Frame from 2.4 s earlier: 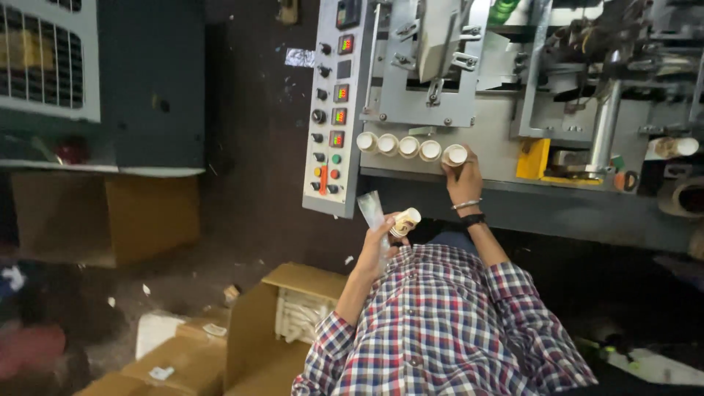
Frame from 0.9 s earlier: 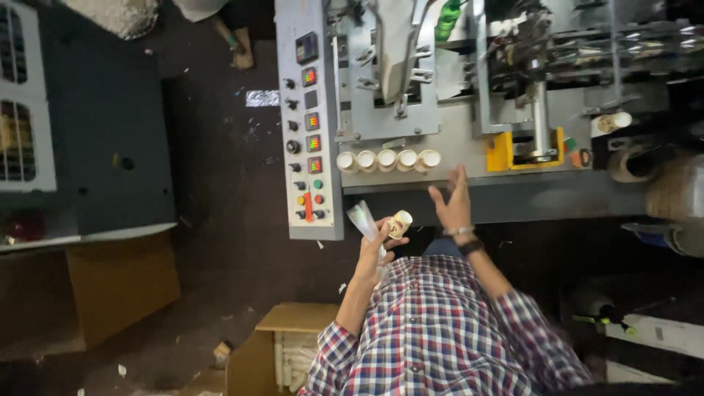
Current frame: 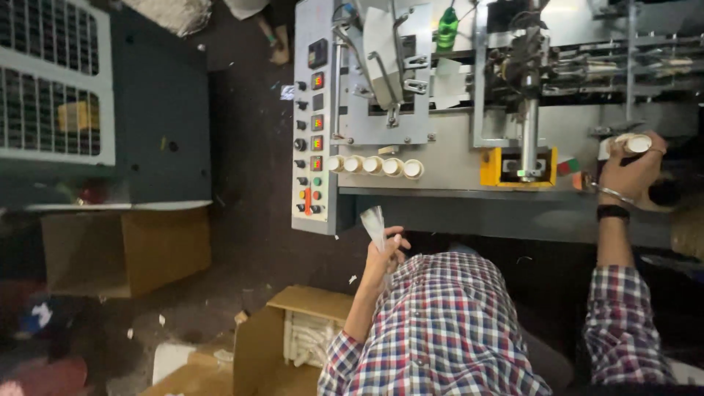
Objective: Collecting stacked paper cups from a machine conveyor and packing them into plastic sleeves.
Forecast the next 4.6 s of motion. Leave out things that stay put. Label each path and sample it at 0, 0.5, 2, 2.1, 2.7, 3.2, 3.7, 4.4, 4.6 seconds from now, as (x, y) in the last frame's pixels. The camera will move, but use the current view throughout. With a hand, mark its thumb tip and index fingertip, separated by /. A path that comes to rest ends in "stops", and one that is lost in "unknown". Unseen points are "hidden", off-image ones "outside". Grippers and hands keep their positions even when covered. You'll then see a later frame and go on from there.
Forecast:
short stack of printed paper cups: (635, 145) (599, 149) (445, 162) (449, 179) (600, 116) (562, 144) stops
bundle of clear plastic sleeves: (375, 231) (357, 241) (363, 239) (371, 231) (399, 220) (426, 225) (423, 228) (345, 217) (369, 221)
clear plastic sleeve: hidden hidden hidden hidden hidden hidden (456, 207) (373, 241) (380, 262)
left hand: (397, 236)/(400, 230) (373, 243)/(379, 234) (369, 233)/(374, 232) (373, 227)/(378, 227) (405, 224)/(413, 225) (424, 228)/(424, 231) (429, 235)/(431, 234) (362, 216)/(371, 214) (394, 226)/(398, 218)
right hand: (619, 148)/(644, 138) (591, 158)/(613, 142) (444, 169)/(468, 147) (453, 182)/(471, 162) (597, 113)/(627, 103) (480, 212)/(500, 189) (478, 188)/(481, 185) (397, 204)/(392, 200) (389, 211)/(380, 208)

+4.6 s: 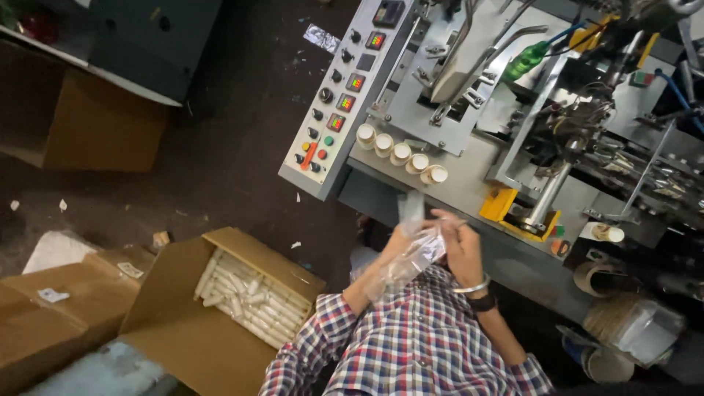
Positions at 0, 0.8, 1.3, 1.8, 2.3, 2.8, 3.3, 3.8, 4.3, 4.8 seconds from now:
stack of paper cups: (435, 175) (435, 175) (435, 189) (393, 230) (374, 264) (292, 313) hidden hidden hidden hidden
bundle of clear plastic sleeves: (410, 218) (420, 240) (406, 214) (393, 213) (361, 234) (302, 282) (382, 223) (399, 227) (399, 214) (404, 217)
clear plastic sleeve: (409, 262) (399, 301) (459, 182) (393, 230) (374, 260) (292, 311) hidden hidden hidden hidden
left hand: (435, 234)/(439, 228) (424, 259)/(420, 263) (416, 184)/(414, 188) (408, 216)/(411, 210) (380, 235)/(387, 236) (313, 286)/(295, 269) (397, 226)/(402, 225) (411, 227)/(413, 224) (405, 213)/(409, 215) (412, 220)/(416, 222)
right hand: (447, 221)/(436, 213) (426, 266)/(423, 268) (443, 180)/(444, 170) (421, 208)/(406, 215) (394, 218)/(393, 208) (348, 265)/(347, 247) (419, 220)/(415, 218) (425, 219)/(422, 214) (427, 212)/(427, 217) (436, 212)/(435, 212)

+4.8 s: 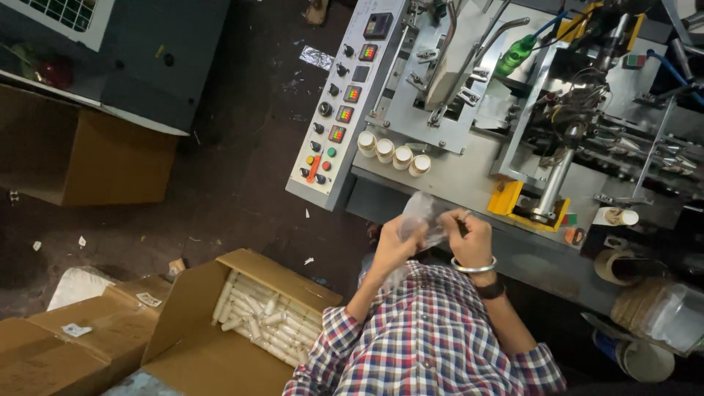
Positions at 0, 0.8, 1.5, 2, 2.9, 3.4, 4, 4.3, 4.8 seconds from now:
stack of paper cups: (419, 165) (419, 165) (419, 165) (419, 165) (431, 192) (401, 220) (380, 252) (321, 284) hidden
bundle of clear plastic sleeves: (411, 223) (375, 218) (382, 211) (422, 237) (406, 205) (381, 203) (360, 223) (318, 250) (350, 218)
clear plastic sleeve: (432, 231) (432, 253) (417, 251) (406, 272) (429, 201) (396, 217) (367, 250) (315, 284) hidden
left hand: (420, 225)/(423, 228) (388, 212)/(393, 225) (403, 218)/(408, 226) (427, 253)/(431, 245) (418, 186)/(418, 181) (412, 203)/(408, 215) (373, 224)/(380, 226) (326, 268)/(330, 260) (367, 228)/(348, 197)
right hand: (443, 216)/(442, 216) (466, 216)/(446, 217) (433, 219)/(427, 223) (426, 263)/(419, 256) (443, 171)/(444, 169) (416, 192)/(418, 190) (395, 199)/(389, 201) (342, 248)/(342, 224) (351, 233)/(358, 225)

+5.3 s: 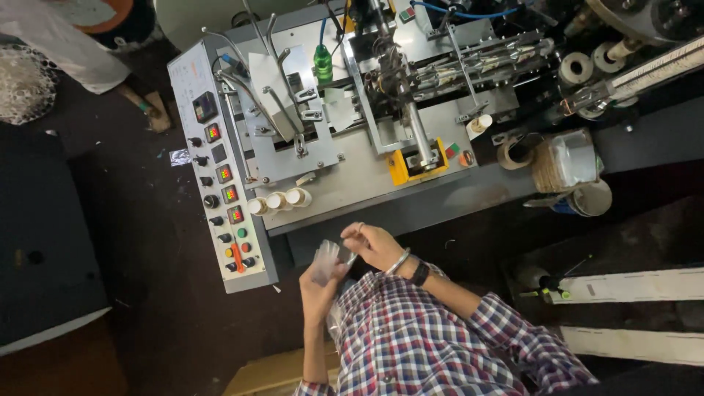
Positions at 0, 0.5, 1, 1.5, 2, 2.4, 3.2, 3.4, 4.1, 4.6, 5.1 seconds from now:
stack of paper cups: (298, 198) (298, 198) (298, 198) (298, 198) (298, 198) (314, 208) (327, 303) (319, 328) hidden hidden hidden
bundle of clear plastic sleeves: (326, 270) (303, 283) (298, 263) (322, 254) (332, 271) (310, 241) (307, 285) (302, 291) (286, 331) (282, 333) (288, 331)
clear plastic sleeve: hidden (347, 237) (352, 303) (353, 313) (343, 330) (334, 216) (326, 298) (316, 325) hidden hidden hidden
green plastic bottle with blue nozzle: (322, 65) (322, 65) (322, 65) (322, 65) (322, 65) (322, 65) (322, 65) (322, 65) (333, 58) (340, 125) (342, 140)
left hand: (341, 268)/(338, 262) (313, 265)/(314, 263) (312, 252)/(322, 252) (335, 258)/(341, 265) (340, 281)/(344, 277) (305, 218)/(303, 218) (321, 272)/(325, 267) (319, 291)/(316, 281) (292, 330)/(292, 329) (289, 329)/(291, 331) (295, 327)/(296, 328)
right hand: (348, 240)/(348, 242) (378, 206)/(373, 207) (383, 218)/(367, 223) (358, 241)/(360, 251) (351, 285)/(347, 285) (310, 208)/(307, 195) (327, 247)/(321, 245) (312, 288)/(306, 273) (325, 68)/(338, 49) (335, 127)/(344, 123) (342, 135)/(341, 141)

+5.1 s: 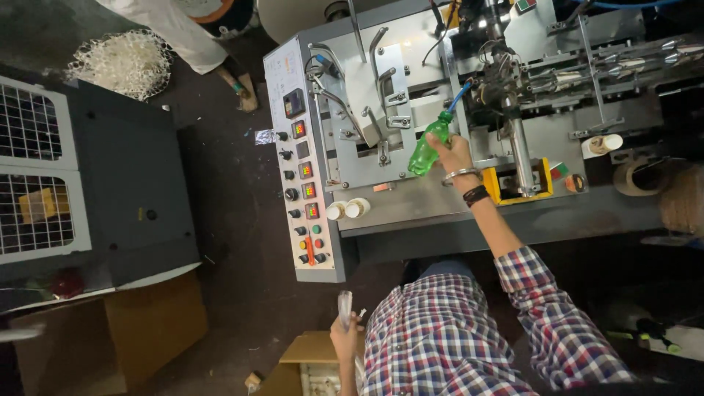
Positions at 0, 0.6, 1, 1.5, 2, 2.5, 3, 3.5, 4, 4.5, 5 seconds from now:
bundle of clear plastic sleeves: (345, 314) (349, 312) (352, 311) (352, 312) (343, 311) (349, 304) (371, 267) (403, 242) (392, 229) (401, 283) (478, 314)
green plastic bottle with blue nozzle: (430, 145) (431, 144) (435, 143) (437, 140) (453, 64) (428, 60) stops
long stack of paper cups: hidden hidden hidden hidden hidden hidden outside outside (456, 233) (507, 259) (491, 270)
left hand: (353, 313)/(353, 312) (357, 311)/(358, 314) (359, 311)/(362, 314) (359, 311)/(361, 315) (352, 310)/(354, 314) (360, 304)/(360, 305) (381, 269)/(378, 281) (418, 241)/(416, 246) (406, 210)/(402, 176) (425, 292)/(415, 254) (489, 321)/(475, 249)
right hand: (430, 135)/(427, 140) (430, 131)/(432, 137) (434, 130)/(434, 136) (431, 131)/(439, 135) (439, 67)/(459, 48) (467, 163)/(475, 138) outside unknown

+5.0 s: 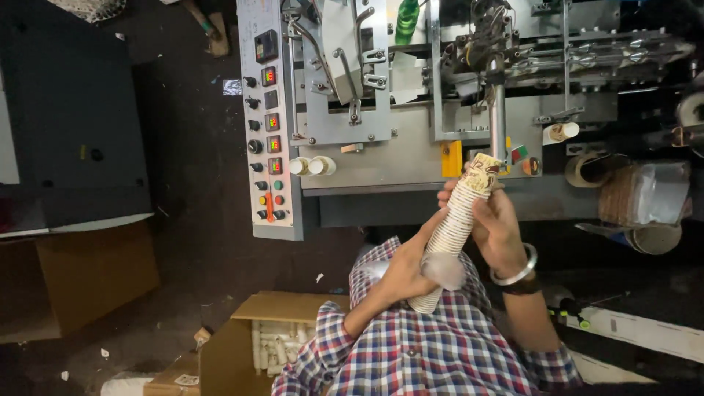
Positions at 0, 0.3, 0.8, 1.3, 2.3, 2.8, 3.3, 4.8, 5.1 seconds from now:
bundle of clear plastic sleeves: (440, 271) (434, 277) (433, 277) (417, 255) (417, 241) (421, 241) (403, 285) (349, 276) (318, 272)
long stack of paper cups: (454, 229) (463, 227) (477, 213) (448, 241) (443, 232) (447, 231) (441, 235) (395, 235) (331, 261)
stack of printed paper cups: hidden hidden hidden (614, 155) outside (655, 127) (467, 198) (420, 207) (384, 193)
left hand: (450, 277)/(441, 210) (450, 276)/(442, 219) (454, 275)/(446, 220) (454, 260)/(444, 210) (451, 241)/(434, 199) (452, 243)/(438, 198) (429, 286)/(421, 228) (361, 285)/(366, 243) (331, 277)/(326, 247)
right hand: (484, 197)/(471, 165) (481, 208)/(471, 174) (521, 191)/(523, 152) (615, 160)/(621, 132) outside (627, 142)/(633, 121) (457, 225)/(446, 195) (394, 239)/(397, 211) (370, 199)/(384, 181)

